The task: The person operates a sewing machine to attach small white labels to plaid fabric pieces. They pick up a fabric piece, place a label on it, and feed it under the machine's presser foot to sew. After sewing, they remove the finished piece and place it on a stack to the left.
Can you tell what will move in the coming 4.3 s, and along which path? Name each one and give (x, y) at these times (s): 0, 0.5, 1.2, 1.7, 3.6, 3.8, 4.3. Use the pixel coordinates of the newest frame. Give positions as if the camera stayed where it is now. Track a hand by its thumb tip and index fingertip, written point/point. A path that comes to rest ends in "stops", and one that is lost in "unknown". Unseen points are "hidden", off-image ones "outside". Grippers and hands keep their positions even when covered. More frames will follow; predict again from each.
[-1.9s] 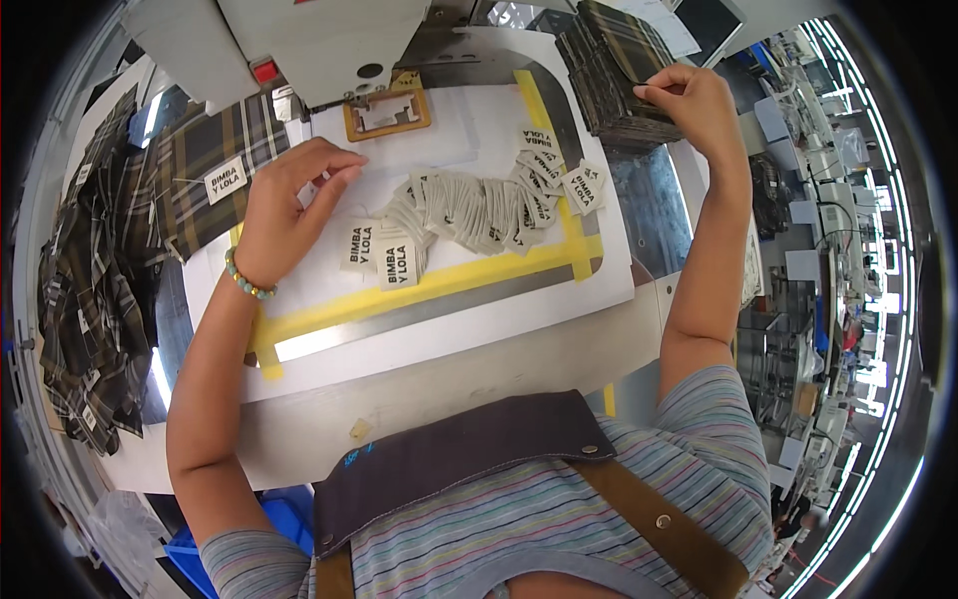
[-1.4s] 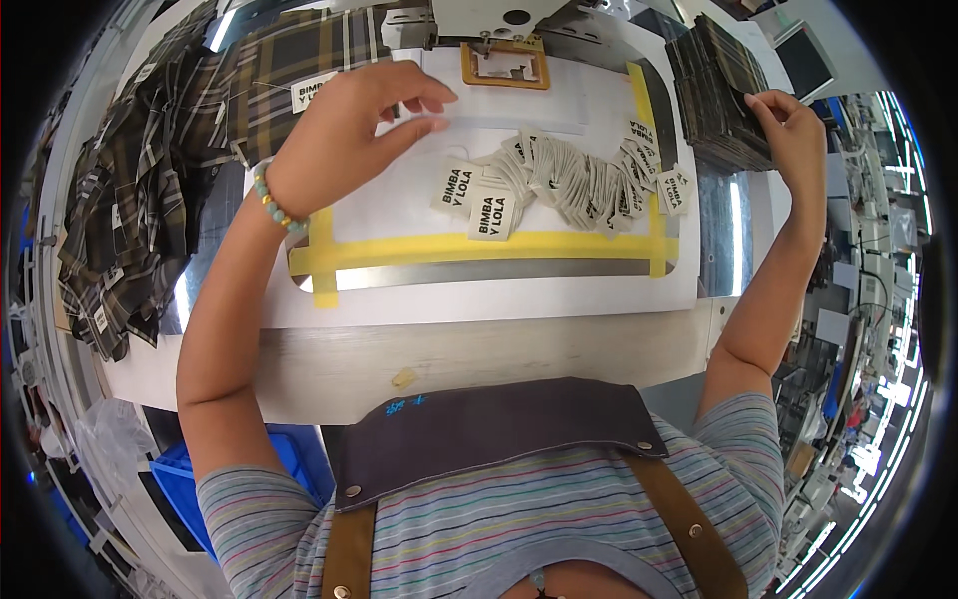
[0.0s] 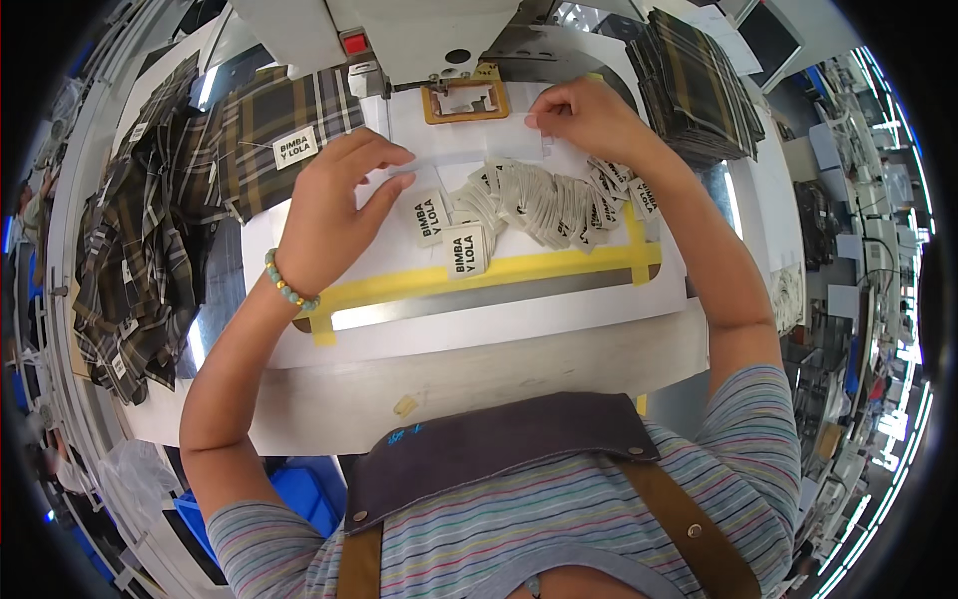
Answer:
plaid fabric piece: (702, 75) (702, 75) (702, 75) (702, 75) (581, 105) (522, 96) (468, 113)
translucent white backing sheet: (501, 139) (486, 132) (471, 126) (470, 134) hidden hidden hidden
left hand: (404, 181)/(407, 163) (467, 199)/(471, 149) (455, 198)/(454, 141) (480, 196)/(464, 124) (507, 150)/(521, 138) (468, 162)/(477, 152) (385, 185)/(404, 148)
right hand: (525, 123)/(533, 123) (513, 105)/(512, 98) (496, 172)/(487, 126) (496, 170)/(486, 125) (616, 155)/(611, 143) (578, 136)/(568, 127) (572, 152)/(549, 126)

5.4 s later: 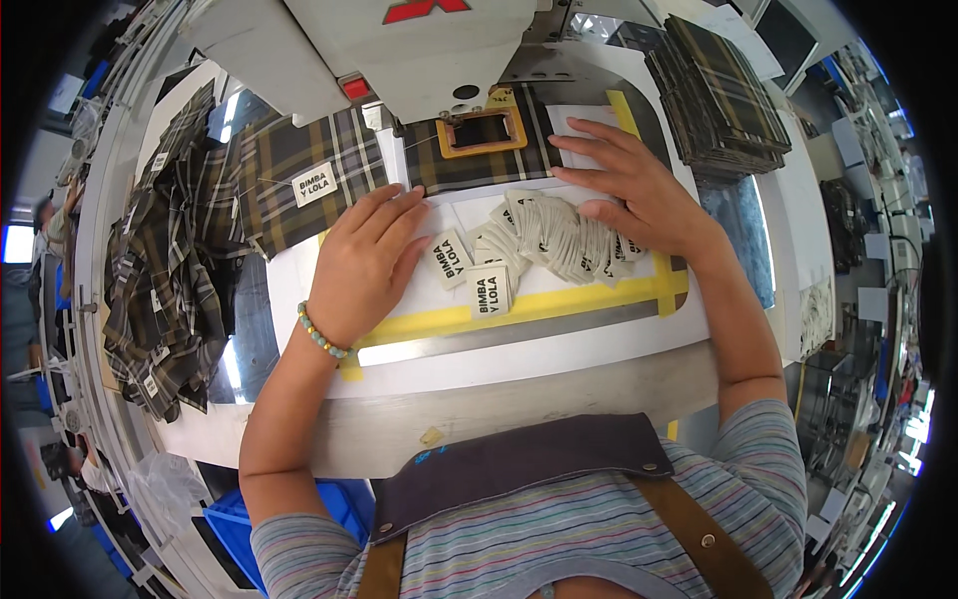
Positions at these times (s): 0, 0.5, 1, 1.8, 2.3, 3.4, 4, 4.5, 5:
white BIMBA Y LOLA label: hidden hidden (637, 170) (637, 170) (624, 178) (527, 191) (481, 138) stops
white BIMBA Y LOLA label: (687, 218) (687, 218) (687, 218) (668, 249) (649, 208) hidden hidden hidden hidden
left hand: (418, 241)/(425, 207) (407, 239)/(420, 200) (403, 231)/(414, 201) (430, 253)/(439, 234) (498, 267)/(510, 242) (507, 187)/(501, 189) (450, 186)/(455, 163) (460, 195)/(466, 150) (460, 194)/(463, 148)
right hand: (581, 213)/(558, 171) (574, 231)/(556, 174) (707, 145)/(698, 112) (675, 238)/(679, 226) (641, 175)/(635, 165) (544, 188)/(533, 173) (486, 128)/(491, 122) (483, 128)/(481, 120) (531, 146)/(506, 139)

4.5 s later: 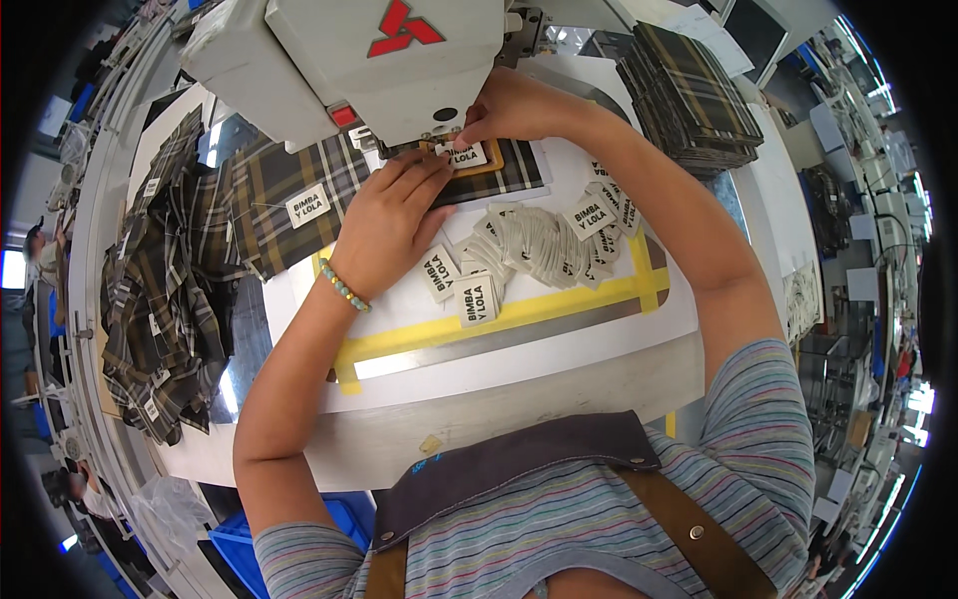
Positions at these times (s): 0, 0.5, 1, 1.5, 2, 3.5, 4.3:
left hand: (444, 212)/(447, 168) (444, 211)/(444, 167) (442, 207)/(439, 171) (411, 215)/(411, 174) (408, 217)/(410, 176) (420, 210)/(438, 174) (424, 202)/(436, 168)
right hand: (462, 146)/(460, 138) (508, 160)/(484, 155) (500, 165)/(465, 160) (493, 170)/(455, 164) (495, 171)/(452, 164) (578, 114)/(557, 101) (577, 124)/(554, 114)

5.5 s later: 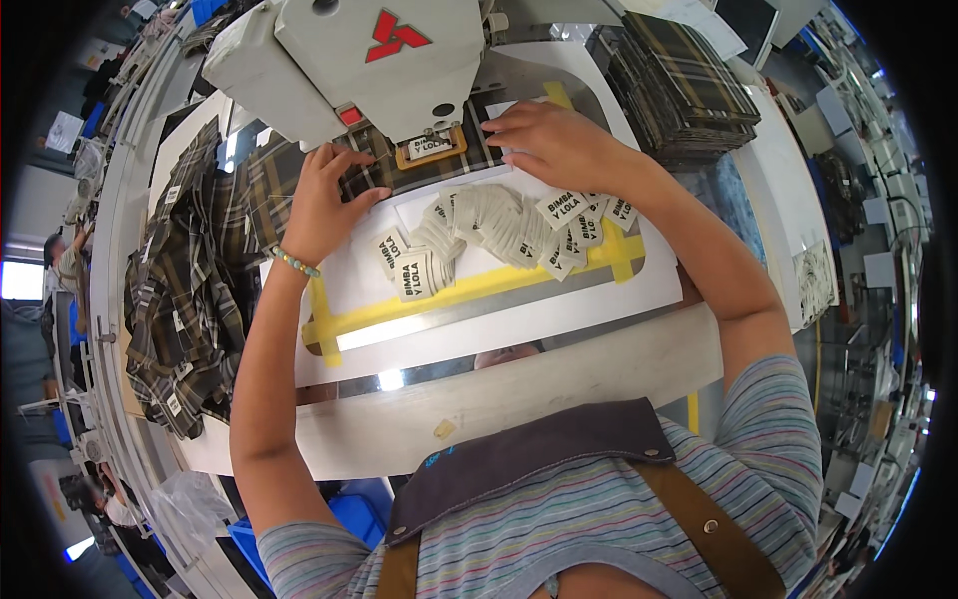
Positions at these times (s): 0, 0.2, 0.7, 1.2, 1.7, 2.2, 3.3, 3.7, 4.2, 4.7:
plaid fabric piece: (425, 153) (424, 154) (449, 155) (364, 173) (321, 193) (268, 214) (306, 193) stops
white BIMBA Y LOLA label: (430, 145) (430, 145) (458, 149) (369, 173) (322, 206) (270, 227) (304, 202) stops
translucent white backing sheet: hidden hidden hidden hidden hidden hidden (435, 239) (443, 233) (468, 201) (494, 166)
left hand: (381, 196)/(367, 162) (388, 194)/(371, 160) (412, 169)/(393, 162) (323, 201)/(310, 196) (297, 180)/(282, 156) (286, 217)/(264, 182) (427, 252)/(412, 186) (433, 258)/(409, 183) (433, 256)/(409, 186) (493, 270)/(498, 217)
right hand: (511, 160)/(492, 143) (512, 161)/(498, 143) (517, 176)/(519, 155) (508, 190)/(512, 179) (556, 171)/(561, 158) (554, 184)/(552, 167) (453, 226)/(454, 216) (462, 217)/(467, 210) (488, 180)/(490, 173) (524, 143)/(525, 137)

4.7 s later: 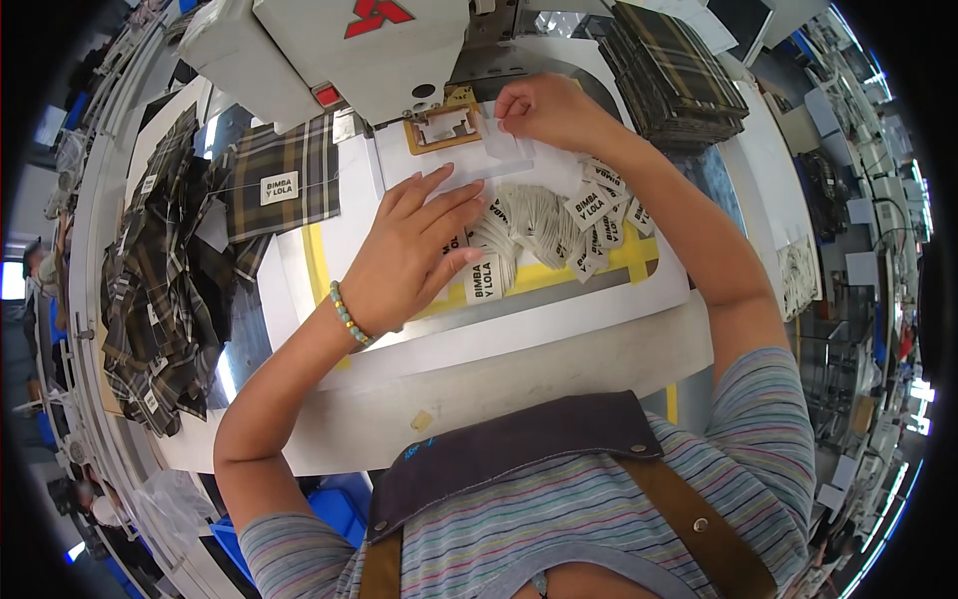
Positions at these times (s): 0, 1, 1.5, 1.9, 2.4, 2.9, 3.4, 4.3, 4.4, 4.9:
plaid fabric piece: (681, 63) (681, 63) (681, 63) (681, 63) (681, 63) (681, 63) (671, 56) (675, 52) (673, 52) (616, 59)
translucent white backing sheet: (473, 153) (459, 152) (453, 156) (449, 155) (451, 158) (460, 149) (460, 149) (460, 149) (460, 149) hidden
left hand: (471, 258)/(476, 204) (463, 225)/(457, 173) (461, 227)/(450, 165) (459, 226)/(445, 163) (469, 220)/(443, 152) (467, 233)/(449, 164) (503, 265)/(517, 194) (478, 260)/(490, 224) (477, 257)/(491, 222) (542, 164)/(569, 113)
right hand: (504, 130)/(505, 124) (485, 114)/(482, 112) (511, 170)/(489, 142) (491, 194)/(472, 154) (485, 194)/(467, 154) (677, 90)/(673, 66) (690, 83)/(685, 79) (693, 102)/(688, 93) (694, 98)/(692, 91) (589, 103)/(589, 96)

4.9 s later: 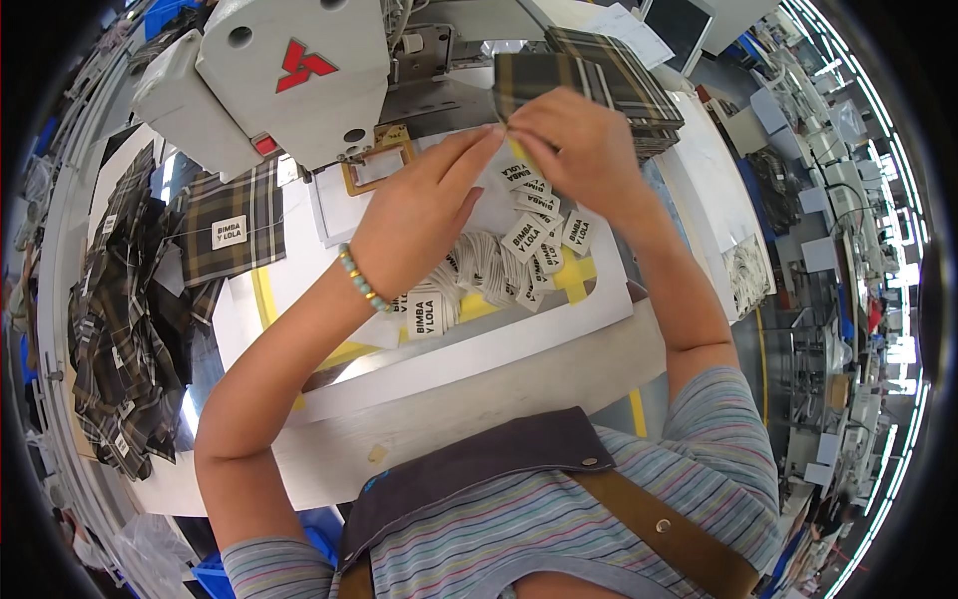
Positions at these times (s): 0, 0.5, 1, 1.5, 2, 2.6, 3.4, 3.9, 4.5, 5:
plaid fabric piece: (548, 85) (477, 135) (416, 159) (390, 170) (387, 177) stops
white BIMBA Y LOLA label: hidden hidden hidden hidden hidden hidden (511, 154) (404, 209) (423, 179) (389, 171)
left hand: (475, 196)/(498, 144) (442, 187)/(446, 180) (369, 228)/(379, 212) (320, 249)/(328, 218) (326, 261)/(329, 231) (328, 265)/(334, 239) (328, 256)/(332, 230) (387, 215)/(392, 198) (350, 215)/(351, 200) (372, 236)/(375, 194)
right hand: (521, 132)/(521, 125) (538, 168)/(537, 160) (485, 178)/(481, 172) (474, 185)/(460, 167) (482, 197)/(457, 175) (506, 172)/(489, 154) (533, 162)/(518, 150) (443, 191)/(419, 173) (430, 165)/(429, 162) (394, 155)/(399, 147)

